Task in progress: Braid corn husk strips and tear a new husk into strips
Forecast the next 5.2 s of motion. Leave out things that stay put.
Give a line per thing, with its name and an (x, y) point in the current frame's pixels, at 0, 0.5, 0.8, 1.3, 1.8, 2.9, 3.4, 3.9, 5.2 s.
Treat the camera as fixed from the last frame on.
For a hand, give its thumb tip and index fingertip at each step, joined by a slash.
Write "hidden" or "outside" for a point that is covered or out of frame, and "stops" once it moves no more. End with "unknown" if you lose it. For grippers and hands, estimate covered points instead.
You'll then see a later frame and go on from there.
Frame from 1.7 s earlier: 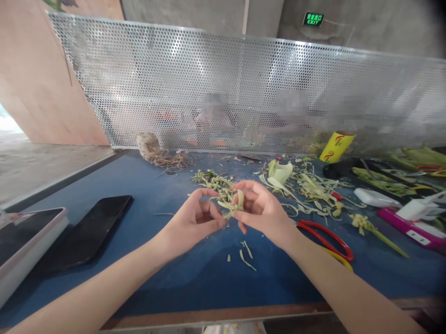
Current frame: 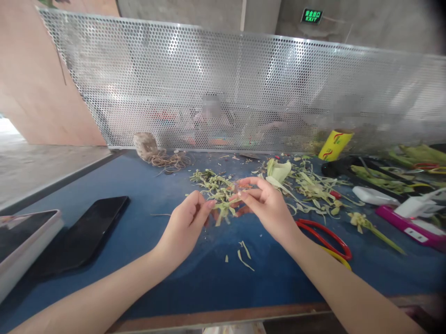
left hand: (213, 201)/(204, 217) (220, 206)/(210, 214) (226, 219)/(215, 199) (222, 213)/(219, 216) (218, 217)/(220, 222) (226, 219)/(216, 196) (227, 220)/(229, 199) (228, 224)/(227, 224) (219, 212)/(221, 219)
right hand: (237, 194)/(241, 186) (227, 215)/(229, 199) (235, 213)/(235, 194) (230, 217)/(227, 210) (230, 219)/(240, 221) (229, 209)/(227, 198) (232, 215)/(233, 204) (238, 206)/(244, 197) (229, 214)/(238, 217)

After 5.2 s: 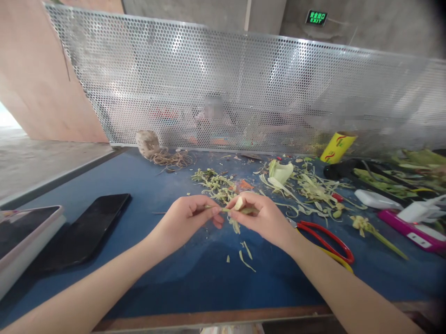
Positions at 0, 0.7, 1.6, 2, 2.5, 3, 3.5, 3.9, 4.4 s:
left hand: (222, 212)/(223, 218) (236, 230)/(222, 191) (219, 208)/(221, 216) (228, 219)/(217, 185) (230, 224)/(230, 203) (221, 218)/(227, 225) (227, 221)/(228, 211) (225, 224)/(226, 198) (225, 215)/(223, 221)
right hand: (231, 215)/(240, 218) (233, 204)/(236, 216) (240, 216)/(238, 211) (229, 212)/(227, 213) (231, 207)/(234, 213) (235, 222)/(233, 211) (230, 214)/(223, 211) (233, 205)/(227, 209) (231, 215)/(227, 212)

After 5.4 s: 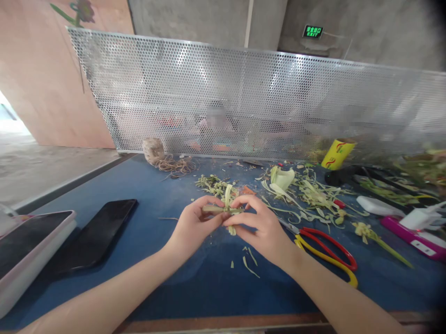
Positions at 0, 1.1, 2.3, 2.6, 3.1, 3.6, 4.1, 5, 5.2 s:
small pale green corn husk braid: (229, 209) (229, 207) (234, 209) (229, 205) (231, 209) (235, 216) (236, 212) (229, 222) (236, 218)
left hand: (230, 214)/(224, 207) (228, 210)/(223, 205) (236, 217)/(226, 214) (228, 212)/(221, 207) (232, 218)/(231, 214) (235, 222)/(236, 222) (237, 223)/(239, 218) (229, 209)/(236, 223) (240, 224)/(241, 228)
right hand: (234, 224)/(226, 227) (234, 228)/(237, 211) (235, 210)/(239, 223) (238, 219)/(231, 214) (241, 217)/(232, 213) (238, 221)/(241, 226) (236, 211)/(247, 215) (237, 219)/(233, 222) (238, 220)/(237, 222)

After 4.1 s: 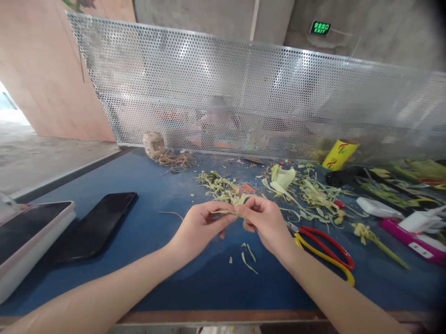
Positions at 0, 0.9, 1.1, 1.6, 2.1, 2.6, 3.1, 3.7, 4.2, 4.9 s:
small pale green corn husk braid: (236, 208) (229, 217) (235, 214) (236, 216) (232, 214) (235, 215) (234, 208) (234, 207) (234, 206) (236, 202)
left hand: (237, 219)/(239, 214) (229, 204)/(235, 219) (240, 220)/(241, 224) (233, 221)/(243, 224) (228, 216)/(228, 212) (224, 217)/(232, 220) (228, 218)/(223, 195) (236, 209)/(243, 213) (235, 211)/(241, 219) (233, 207)/(236, 206)
right hand: (236, 207)/(247, 212) (237, 215)/(232, 218) (237, 216)/(236, 218) (238, 216)/(238, 208) (233, 218)/(233, 221) (236, 210)/(238, 217) (237, 211)/(241, 212) (235, 212)/(243, 216) (233, 214)/(238, 218) (240, 206)/(239, 212)

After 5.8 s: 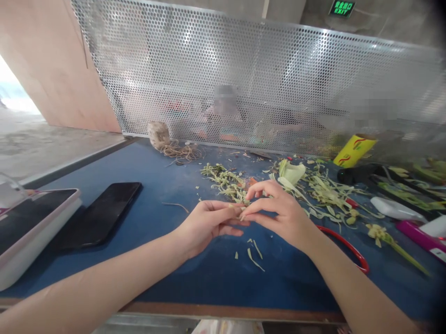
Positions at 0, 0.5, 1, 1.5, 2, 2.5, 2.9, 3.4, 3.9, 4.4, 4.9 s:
left hand: (243, 212)/(246, 212) (241, 207)/(249, 211) (240, 206)/(249, 211) (244, 208)/(251, 205) (237, 205)/(248, 206) (243, 209)/(251, 206) (240, 205)/(248, 202) (245, 211)/(252, 206) (244, 220)/(254, 207) (239, 214)/(238, 187) (242, 217)/(231, 172)
right hand: (250, 214)/(245, 219) (251, 213)/(248, 218) (247, 211)/(245, 215) (248, 212)/(247, 200) (251, 213)/(243, 215) (250, 213)/(250, 215) (253, 209)/(244, 213) (247, 209)/(251, 196) (250, 216)/(242, 203) (247, 211)/(246, 204) (247, 218)/(247, 209)

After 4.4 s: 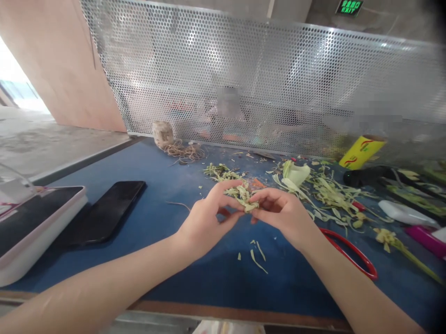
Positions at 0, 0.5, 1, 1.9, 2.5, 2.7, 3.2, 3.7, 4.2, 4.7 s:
small pale green corn husk braid: (249, 205) (251, 213) (250, 221) (247, 214) (245, 207) (247, 205) (249, 207) (253, 209) (253, 204) (254, 203)
left hand: (243, 216)/(242, 188) (246, 219)/(235, 172) (247, 228)/(232, 176) (241, 222)/(229, 172) (244, 218)/(243, 188) (248, 215)/(249, 201) (247, 216)/(247, 198) (251, 213)/(251, 206) (247, 209)/(243, 195) (253, 219)/(246, 195)
right hand: (251, 213)/(250, 205) (251, 220)/(252, 211) (249, 227)/(251, 217) (246, 223)/(245, 210) (248, 214)/(245, 205) (254, 207)/(248, 202) (256, 200)/(250, 201) (257, 198)/(254, 205) (261, 193)/(259, 203) (268, 188)/(264, 200)

